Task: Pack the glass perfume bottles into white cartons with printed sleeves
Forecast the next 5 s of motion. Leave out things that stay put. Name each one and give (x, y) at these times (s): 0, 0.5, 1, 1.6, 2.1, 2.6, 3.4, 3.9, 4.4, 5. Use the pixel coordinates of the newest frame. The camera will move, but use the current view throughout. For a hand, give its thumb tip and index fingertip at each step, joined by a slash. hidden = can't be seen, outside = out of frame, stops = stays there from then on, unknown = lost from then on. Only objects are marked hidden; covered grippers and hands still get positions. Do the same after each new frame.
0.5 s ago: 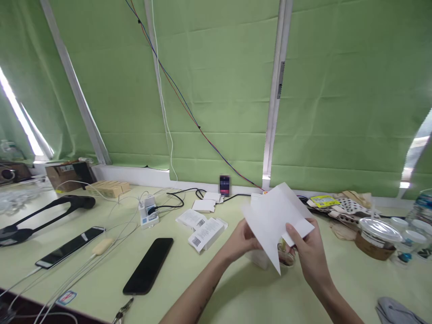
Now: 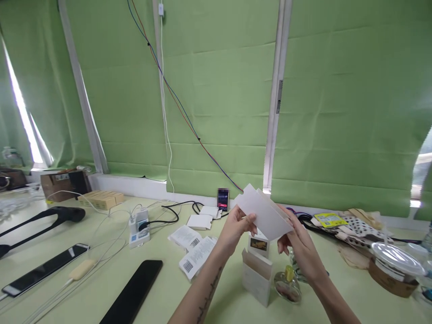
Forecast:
white folded cardboard insert: (263, 213) (261, 217) (260, 230) (266, 245) (271, 242) (249, 255) (253, 251) (254, 248) (254, 247) (257, 249)
left hand: (257, 214)/(254, 208) (257, 218)/(253, 209) (255, 231)/(255, 219) (261, 245)/(264, 221) (252, 231)/(253, 214) unknown
right hand: (284, 219)/(276, 207) (281, 220)/(272, 216) (275, 237)/(265, 225) (278, 241)/(273, 215) (282, 233)/(275, 226) (260, 240)/(259, 238) (263, 242)/(265, 248) (265, 240)/(263, 240) (264, 238)/(261, 236) (267, 241)/(264, 238)

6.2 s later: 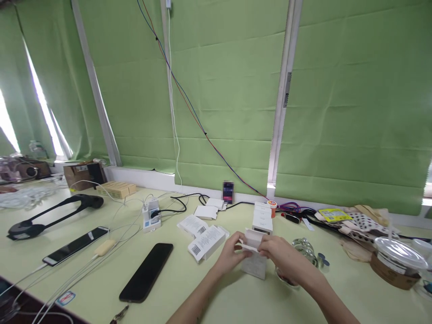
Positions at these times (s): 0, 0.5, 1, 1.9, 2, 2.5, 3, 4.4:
glass perfume bottle: (287, 281) (287, 281) (287, 281) (289, 273) (288, 271) (285, 273) (286, 273) (259, 245)
left hand: (252, 255)/(247, 246) (251, 247)/(247, 246) (251, 250)/(246, 247) (252, 254)/(246, 247) (252, 254)/(246, 247) (253, 254)/(247, 246) (254, 254)/(248, 245) (256, 258)/(252, 237)
right hand: (265, 252)/(264, 263) (268, 257)/(261, 252) (264, 255)/(266, 263) (292, 259)/(289, 258) (294, 261)/(289, 262) (290, 264)/(283, 255) (285, 262)/(282, 256) (262, 244)/(256, 241)

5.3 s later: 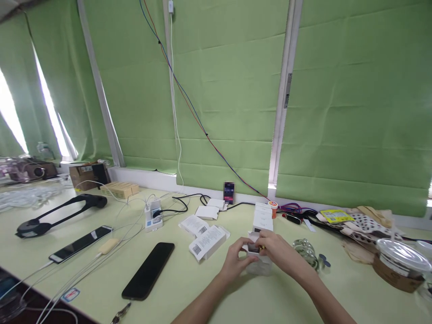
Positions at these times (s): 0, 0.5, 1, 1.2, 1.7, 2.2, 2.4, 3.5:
left hand: (259, 258)/(255, 245) (257, 259)/(253, 240) (255, 258)/(247, 237) (256, 258)/(244, 239) (256, 258)/(250, 240) (256, 256)/(256, 245) (252, 251)/(255, 245) (247, 245)/(250, 248)
right hand: (264, 250)/(257, 254) (260, 248)/(252, 247) (265, 242)/(262, 240) (265, 239)/(262, 236) (265, 243)/(261, 245) (276, 234)/(269, 231) (276, 238)/(270, 230) (258, 245)/(256, 251)

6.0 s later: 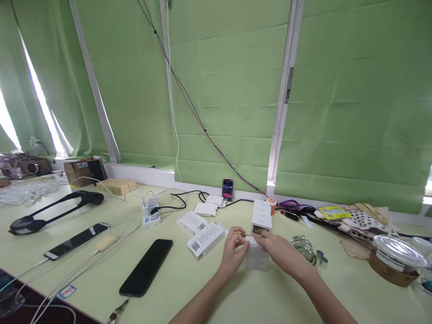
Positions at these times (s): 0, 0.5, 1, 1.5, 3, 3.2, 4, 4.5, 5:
white carton with red picture: (257, 255) (254, 257) (256, 257) (270, 278) (262, 265) (261, 262) (256, 244) (266, 251) (266, 238)
white carton with green flower picture: (206, 239) (206, 239) (206, 239) (206, 239) (206, 239) (206, 239) (206, 239) (212, 232) (240, 246)
left hand: (249, 241)/(245, 248) (254, 250)/(254, 245) (252, 252)/(255, 249) (267, 275)/(259, 246) (259, 270)/(260, 253) (255, 269)/(259, 248) unknown

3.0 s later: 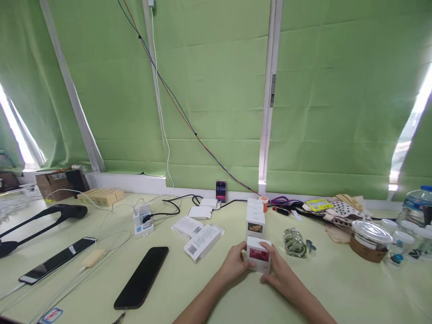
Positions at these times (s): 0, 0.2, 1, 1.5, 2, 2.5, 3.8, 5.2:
white carton with red picture: (259, 256) (257, 254) (252, 238) (260, 240) (258, 229) stops
white carton with green flower picture: (203, 242) (203, 242) (203, 242) (209, 234) (237, 243) (236, 243) (246, 236) (246, 234)
right hand: (268, 274)/(260, 244) (269, 268)/(259, 246) (259, 243)/(260, 229) (260, 252)/(256, 240) (259, 252)/(251, 239) (249, 258)/(245, 269) (260, 245)/(259, 246) (263, 251)/(256, 227)

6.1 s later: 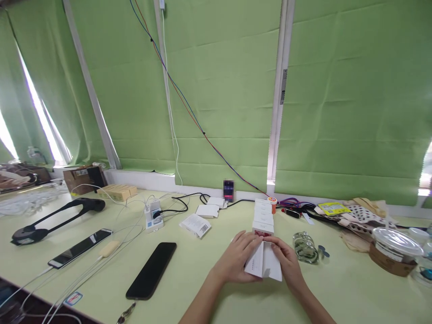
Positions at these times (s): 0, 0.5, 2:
white carton with green flower picture: (262, 259) (263, 257) (246, 243)
left hand: (264, 284)/(265, 238) (264, 281)/(264, 241) (254, 255)/(253, 231)
right hand: (271, 244)/(265, 240) (274, 245)/(267, 240) (258, 260)/(256, 239)

